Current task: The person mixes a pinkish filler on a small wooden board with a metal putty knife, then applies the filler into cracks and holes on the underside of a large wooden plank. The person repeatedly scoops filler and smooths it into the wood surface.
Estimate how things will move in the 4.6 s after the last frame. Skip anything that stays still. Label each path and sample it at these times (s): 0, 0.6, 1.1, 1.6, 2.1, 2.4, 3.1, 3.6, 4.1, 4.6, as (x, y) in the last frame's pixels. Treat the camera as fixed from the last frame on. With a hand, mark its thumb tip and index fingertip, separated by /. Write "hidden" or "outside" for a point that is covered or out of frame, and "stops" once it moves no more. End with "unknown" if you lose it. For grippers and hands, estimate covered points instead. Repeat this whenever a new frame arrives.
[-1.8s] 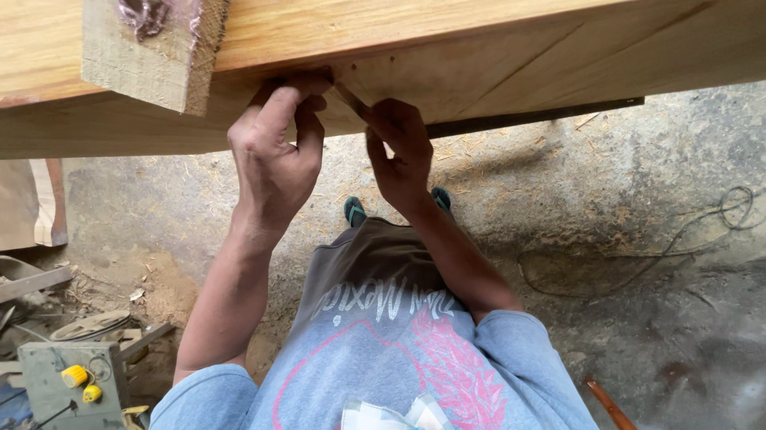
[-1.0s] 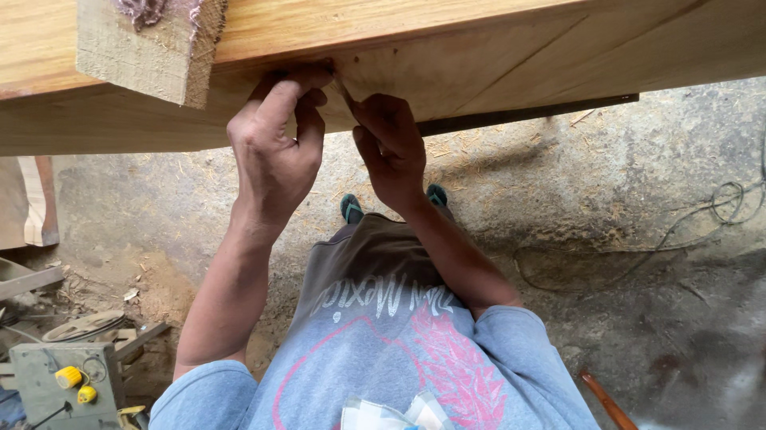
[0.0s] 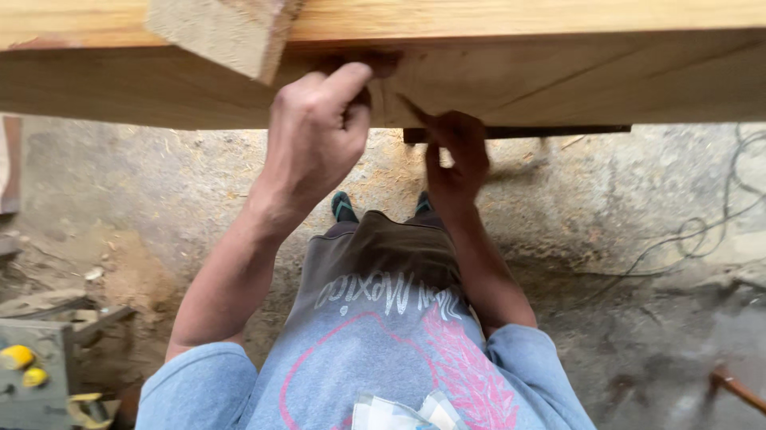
metal putty knife: (424, 117) (366, 23) (316, 29) (494, 128) (422, 115) (409, 113) (411, 111) (403, 108) stops
left hand: (351, 97)/(369, 73) (372, 105)/(384, 108) (371, 110)/(387, 104) (371, 116)/(389, 91) (359, 106)/(382, 91) (362, 108)/(383, 91) (362, 105)/(391, 84) (356, 104)/(389, 83) (357, 104)/(392, 84) (355, 107)/(382, 100)
right hand: (435, 136)/(430, 119) (428, 33)/(377, 27) (366, 51)/(324, 34) (495, 140)/(499, 127) (423, 133)/(426, 118) (405, 129)/(409, 117) (403, 119)/(410, 110) (404, 129)/(409, 113) (400, 130)/(405, 112) (405, 139)/(411, 122)

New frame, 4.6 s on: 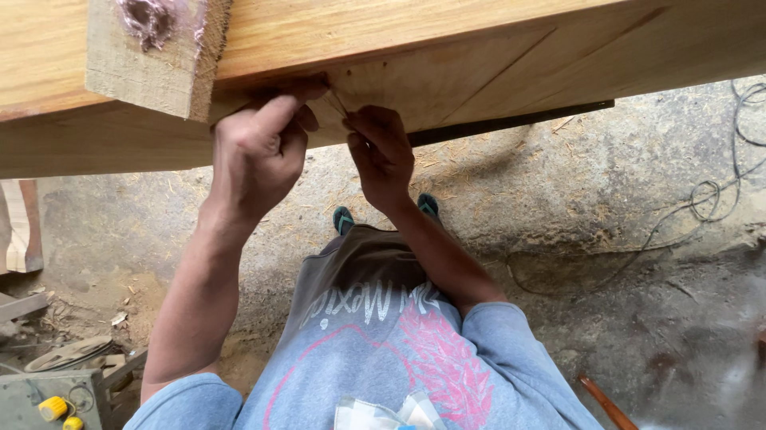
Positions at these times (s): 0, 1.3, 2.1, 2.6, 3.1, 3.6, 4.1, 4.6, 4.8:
small wooden board with pink filler: (157, 47) (168, 77) (171, 89) (163, 105) (224, 159) (248, 191) (301, 195) (312, 203) (317, 206)
metal putty knife: (346, 113) (419, 163) (394, 122) (444, 146) (311, 184) (307, 219) (372, 196) (399, 165) (411, 115)
left hand: (289, 116)/(314, 105) (177, 122)/(249, 116) (191, 128)/(257, 117) (216, 195)/(242, 178) (260, 222)/(277, 219) (283, 244)/(284, 223) (309, 242)/(327, 245) (315, 242)/(335, 250) (319, 244)/(336, 249)
right hand: (354, 139)/(354, 122) (428, 169)/(418, 160) (412, 134)/(391, 124) (447, 161)/(454, 137) (345, 192)/(318, 185) (343, 231)/(316, 219) (392, 210)/(378, 192) (412, 174)/(404, 160) (433, 123)/(419, 120)

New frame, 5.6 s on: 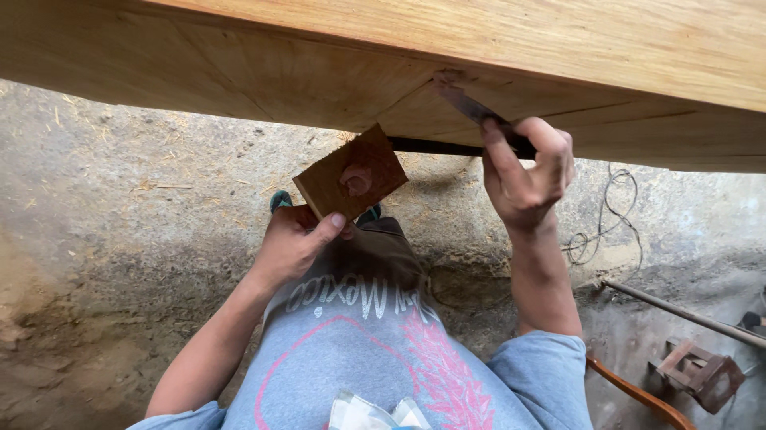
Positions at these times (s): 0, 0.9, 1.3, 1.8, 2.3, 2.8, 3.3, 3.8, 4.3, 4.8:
metal putty knife: (485, 117) (493, 95) (491, 110) (490, 100) (463, 94) (497, 103) (517, 110) (501, 96) (513, 104) (483, 122)
right hand: (487, 130)/(488, 123) (497, 101)/(495, 93) (514, 114)/(505, 106) (498, 116)/(492, 109) (462, 94)/(453, 102) (507, 115)/(504, 112) (531, 118)/(524, 111) (512, 106)/(502, 99) (520, 111)/(516, 104) (484, 128)/(482, 125)

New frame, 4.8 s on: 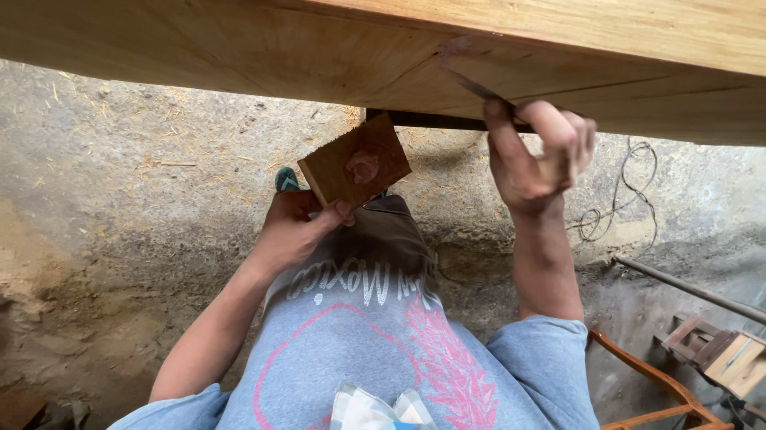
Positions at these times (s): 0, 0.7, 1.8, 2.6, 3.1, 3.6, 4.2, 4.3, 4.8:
small wooden board with pink filler: (354, 164) (359, 167) (366, 179) (384, 176) (388, 178) (391, 176) (386, 177) stops
metal putty knife: (492, 98) (494, 85) (499, 111) (552, 124) (562, 140) (580, 127) (583, 142) (581, 127) (576, 130)
left hand: (346, 206)/(348, 215) (348, 208)/(350, 213) (351, 214)/(345, 225) (366, 207)/(352, 225) stops
right hand: (492, 105)/(490, 102) (499, 101)/(491, 90) (495, 133)/(506, 114) (527, 140)/(561, 125) (539, 147)/(582, 139) (545, 145)/(586, 140) (548, 156)/(592, 150) (544, 152)/(584, 144) (552, 145)/(582, 136)

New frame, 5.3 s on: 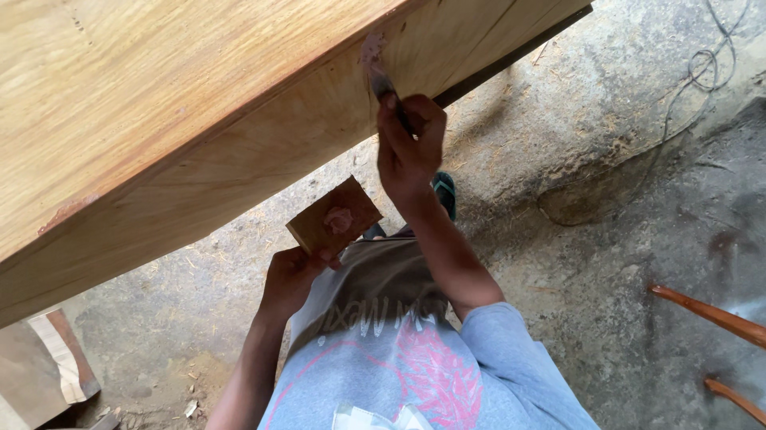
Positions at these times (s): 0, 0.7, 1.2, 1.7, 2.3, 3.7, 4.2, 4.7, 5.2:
small wooden board with pink filler: (334, 220) (333, 219) (332, 217) (330, 220) (324, 206) (305, 258) (291, 252) (297, 253) (305, 251)
metal putty knife: (388, 97) (398, 82) (399, 84) (399, 75) (392, 198) (304, 159) (332, 185) (334, 254) (327, 219)
left hand: (326, 250)/(334, 266) (327, 248)/(335, 260) (324, 247)/(332, 260) (323, 250)/(331, 264) (316, 236)/(319, 253) (306, 288)/(314, 273) (301, 287)/(305, 273) (307, 287)/(305, 270) (311, 283)/(313, 268)
right hand: (383, 109)/(381, 95) (396, 100)/(392, 83) (407, 105)/(399, 83) (393, 79)/(385, 81) (407, 203)/(401, 194) (324, 154)/(292, 171) (349, 189)/(340, 199) (354, 254)/(333, 255) (344, 215)/(322, 222)

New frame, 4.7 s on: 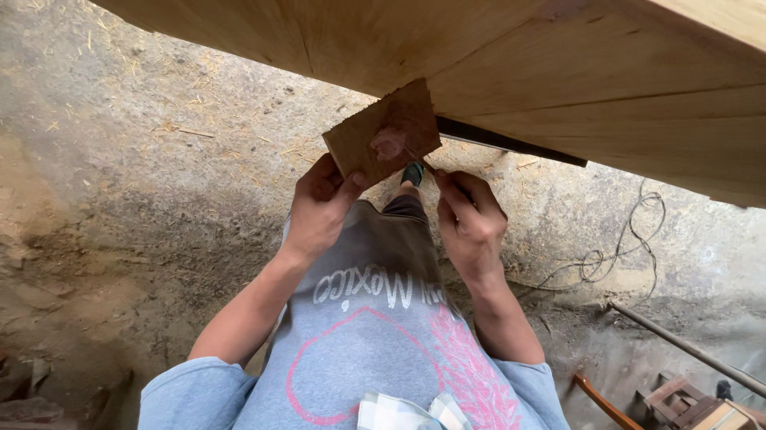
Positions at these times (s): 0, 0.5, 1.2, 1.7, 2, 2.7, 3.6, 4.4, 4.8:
small wooden board with pink filler: (382, 135) (384, 140) (376, 144) (377, 148) (380, 153) (377, 152) (378, 155) stops
metal putty knife: (433, 172) (499, 141) (584, 60) (586, 84) (583, 81) (599, 71) (587, 49) (606, 66) (648, 71)
left hand: (360, 174)/(363, 157) (361, 174)/(364, 161) (354, 177)/(356, 166) (357, 180)/(359, 172) stops
right hand: (448, 190)/(440, 173) (505, 153)/(510, 141) (583, 81)/(575, 62) (583, 98)/(579, 80) (582, 95)/(582, 69) (598, 89)/(601, 65) (587, 74)/(587, 54) (606, 72)/(605, 62) (637, 85)/(643, 72)

